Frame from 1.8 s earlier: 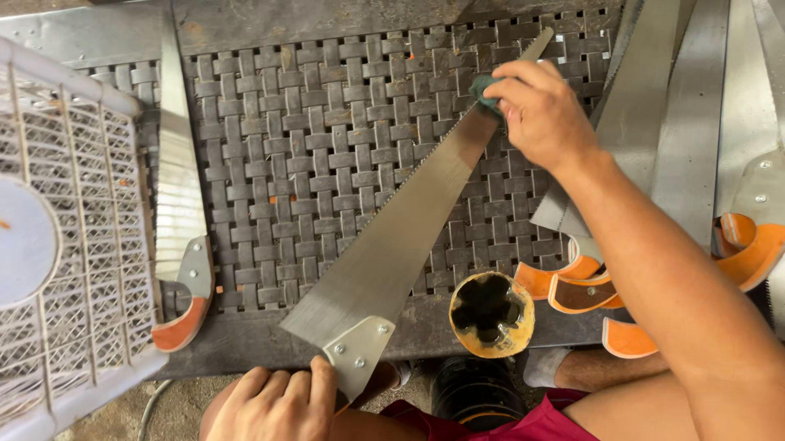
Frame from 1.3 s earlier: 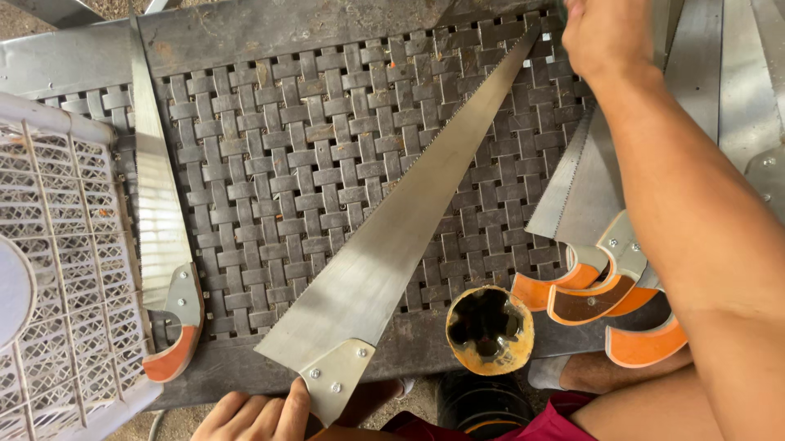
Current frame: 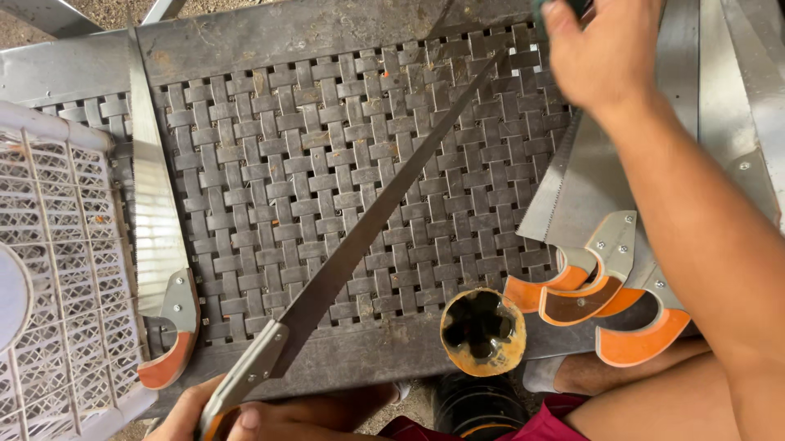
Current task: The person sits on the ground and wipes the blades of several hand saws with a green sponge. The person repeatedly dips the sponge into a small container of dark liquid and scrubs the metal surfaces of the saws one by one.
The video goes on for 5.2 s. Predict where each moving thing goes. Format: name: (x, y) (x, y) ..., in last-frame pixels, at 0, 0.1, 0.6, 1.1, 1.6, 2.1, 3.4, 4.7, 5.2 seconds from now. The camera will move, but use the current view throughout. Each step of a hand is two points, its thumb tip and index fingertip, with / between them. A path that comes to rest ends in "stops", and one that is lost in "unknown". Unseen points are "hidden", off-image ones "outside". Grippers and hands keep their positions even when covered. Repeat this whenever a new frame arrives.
green sponge: (547, 12) (482, 50) (471, 76) (408, 102) (364, 190) (519, 37) (579, 214) outside outside
hand saw with brown and orange handle: (340, 263) (338, 268) (336, 267) (340, 275) (339, 270) (329, 268) (187, 238) stops
hand saw with brown and orange handle: (591, 190) (591, 190) (591, 190) (591, 190) (591, 190) (591, 190) (591, 190) (700, 179) (462, 216)
left hand: (249, 401)/(227, 372) (244, 399)/(229, 373) (240, 389)/(225, 375) (222, 399)/(236, 368) (213, 392)/(221, 362) (180, 427)/(183, 397) (241, 369)/(223, 336) (588, 277)/(573, 261) (350, 305)/(369, 319)
right hand: (555, 11)/(560, 1) (509, 69)/(503, 61) (501, 85)/(476, 74) (445, 121)/(441, 120) (388, 200)/(373, 197) (546, 39)/(531, 27) (579, 226)/(590, 221) outside outside

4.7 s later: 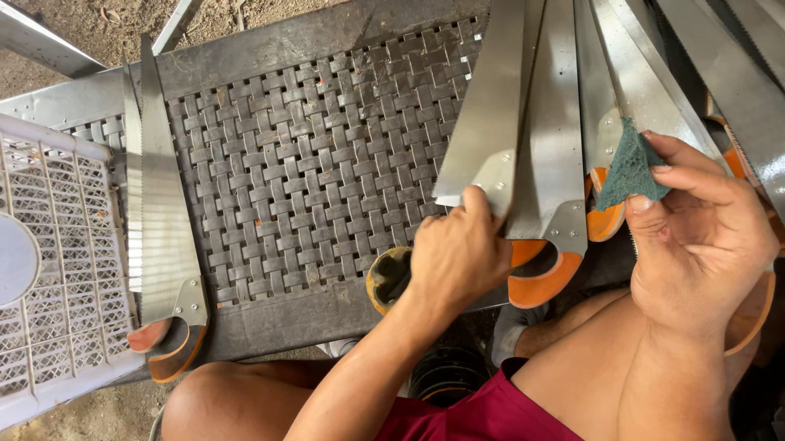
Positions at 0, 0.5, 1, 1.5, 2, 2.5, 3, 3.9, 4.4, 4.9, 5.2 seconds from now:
green sponge: (629, 172) (590, 177) (393, 224) (307, 246) (358, 132) (401, 57) (376, 106) (324, 210) (394, 67) (436, 20) (454, 56)
hand saw with brown and orange handle: (487, 116) (329, 162) (325, 232) (312, 213) (308, 227) (335, 236) (293, 212) (266, 245) (312, 219) (296, 215) (254, 228)
left hand: (492, 231)/(475, 217) (279, 257)/(297, 269) (276, 343)/(296, 339) (271, 351)/(286, 326) (260, 353)/(277, 326) (260, 375)/(273, 353) (226, 366)/(245, 317) (229, 371)/(242, 311) (222, 386)/(244, 328) (222, 372)/(236, 328) (248, 362)/(234, 325)
right hand: (629, 193)/(658, 177) (596, 199)/(618, 183) (411, 247)/(400, 226) (329, 264)/(299, 248) (370, 142)/(356, 133) (415, 61)/(406, 54) unknown

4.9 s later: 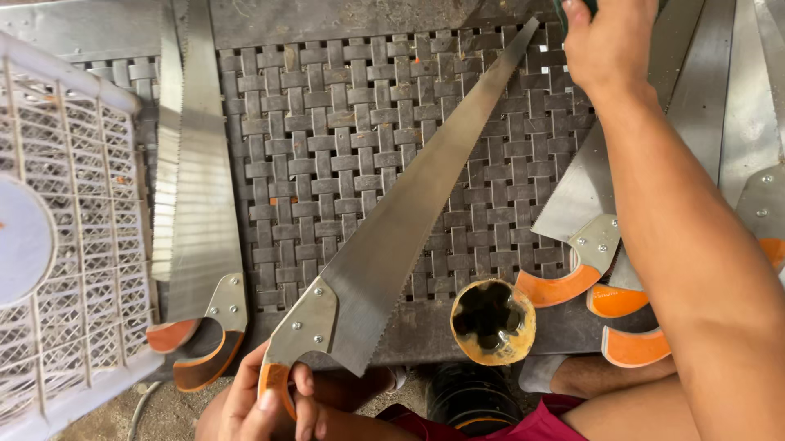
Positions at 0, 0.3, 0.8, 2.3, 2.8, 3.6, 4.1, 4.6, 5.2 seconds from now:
green sponge: (567, 10) (630, 71) (575, 181) (520, 46) (481, 76) (377, 224) (386, 265) (461, 142) outside
hand saw with brown and orange handle: (395, 233) (395, 251) (409, 253) (406, 246) (401, 244) (392, 258) (396, 236) (400, 242) (403, 239)
left hand: (267, 393)/(279, 339) (317, 401)/(303, 354) (347, 411)/(372, 358) (340, 385)/(357, 351) (340, 389)/(361, 344) (352, 383)/(369, 337) (344, 386)/(368, 339) (348, 376)/(364, 339) (336, 380)/(357, 344)
right hand: (573, 5)/outside (633, 80)/(646, 57) (579, 208)/(595, 185) (542, 56)/(531, 50) (510, 107)/(493, 97) (399, 238)/(384, 233) (422, 274)/(401, 274) (480, 157)/(466, 150) (568, 18)/(558, 4)

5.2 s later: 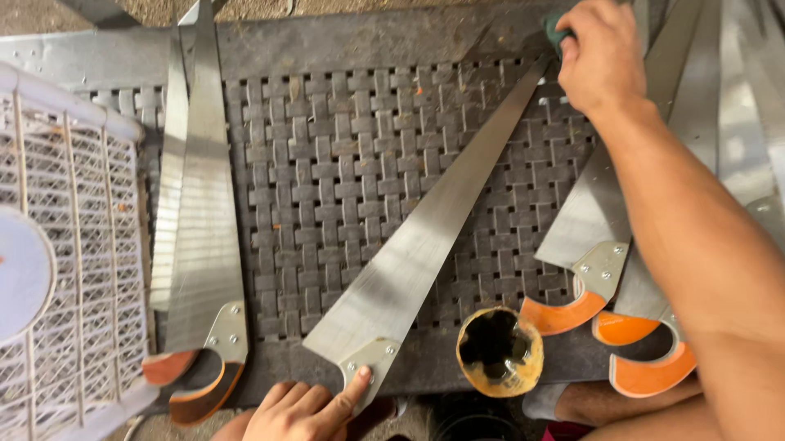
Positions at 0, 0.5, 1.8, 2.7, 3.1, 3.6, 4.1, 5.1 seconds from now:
green sponge: (556, 32) (382, 316) (606, 59) (668, 294) (639, 291) (632, 295) (706, 291) (767, 324)
hand saw with brown and orange handle: (405, 263) (403, 262) (400, 260) (194, 255) (164, 272) (182, 250) (187, 245) (187, 245)
hand saw with orange handle: (595, 196) (595, 196) (595, 196) (595, 196) (595, 196) (595, 196) (595, 196) (587, 148)
left hand: (337, 411)/(359, 373) (340, 421)/(366, 364) (314, 402)/(311, 358) outside/(129, 414) (156, 414)/(132, 399) (210, 392)/(193, 360) (559, 336)/(540, 327) (520, 253)/(515, 267)
right hand: (563, 52)/(554, 40) (406, 336)/(381, 326) (616, 77)/(618, 57) (674, 317)/(675, 300) (654, 313)/(653, 296) (643, 318)/(644, 299) (706, 318)/(719, 302) (773, 351)/outside

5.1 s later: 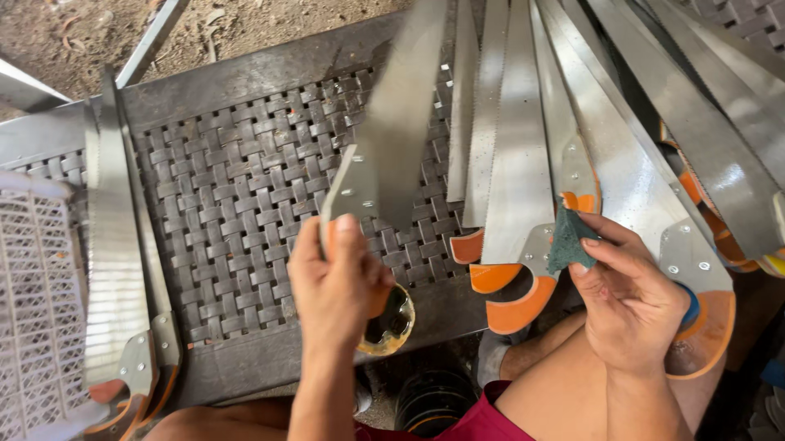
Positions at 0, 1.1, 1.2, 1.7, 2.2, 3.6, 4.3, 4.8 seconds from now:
green sponge: (568, 241) (303, 264) (262, 263) (284, 224) (353, 114) (252, 342) (324, 168) (381, 70)
hand saw with orange handle: (395, 129) (303, 233) (302, 231) (300, 257) (327, 256) (284, 243) (301, 250) (322, 261)
left hand: (347, 222)/(354, 235) (213, 351)/(231, 343) (214, 354)/(231, 338) (225, 367)/(240, 344) (234, 385)/(241, 372) (173, 401)/(200, 338) (189, 416)/(205, 352) (216, 412)/(206, 375)
right hand: (578, 263)/(585, 245) (320, 290)/(307, 268) (276, 289)/(260, 269) (303, 235)/(280, 226) (365, 121)/(354, 112) (274, 367)/(240, 352) (336, 177)/(323, 168) (396, 76)/(386, 70)

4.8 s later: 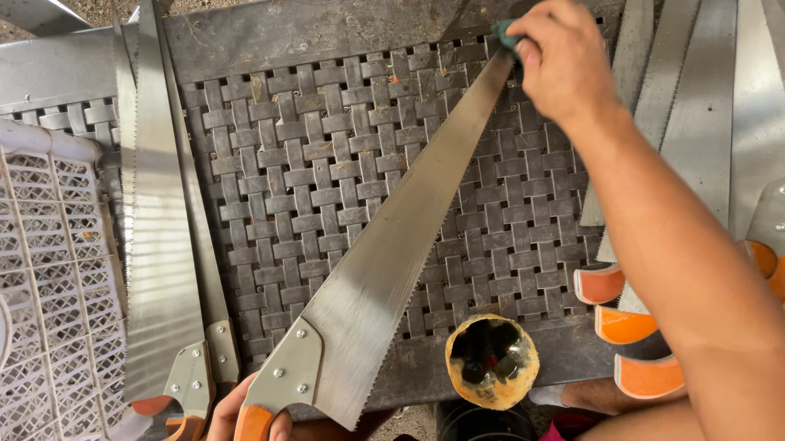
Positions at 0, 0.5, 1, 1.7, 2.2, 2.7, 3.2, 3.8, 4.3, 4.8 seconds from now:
green sponge: (508, 36) (473, 141) (425, 284) (419, 226) (511, 56) (554, 38) (305, 358) (431, 175) (528, 31) (498, 105)
hand saw with orange handle: (386, 257) (378, 309) (400, 285) (404, 271) (401, 261) (397, 268) (404, 268) (401, 267) (403, 262) (395, 277)
left hand: (267, 421)/(253, 376) outside/(296, 414) (365, 438)/(370, 392) (362, 427)/(370, 376) (353, 413)/(349, 378) (343, 433)/(359, 377) (356, 428)/(368, 385) (347, 421)/(368, 367) (348, 420)/(360, 375) (346, 432)/(360, 382)
right hand: (526, 46)/(516, 36) (664, 2)/outside (436, 309)/(427, 296) (440, 240)/(422, 236) (538, 63)/(520, 61) (584, 41)/(581, 35) (334, 382)/(303, 370) (452, 189)/(431, 182) (559, 39)/(540, 32) (514, 132)/(515, 122)

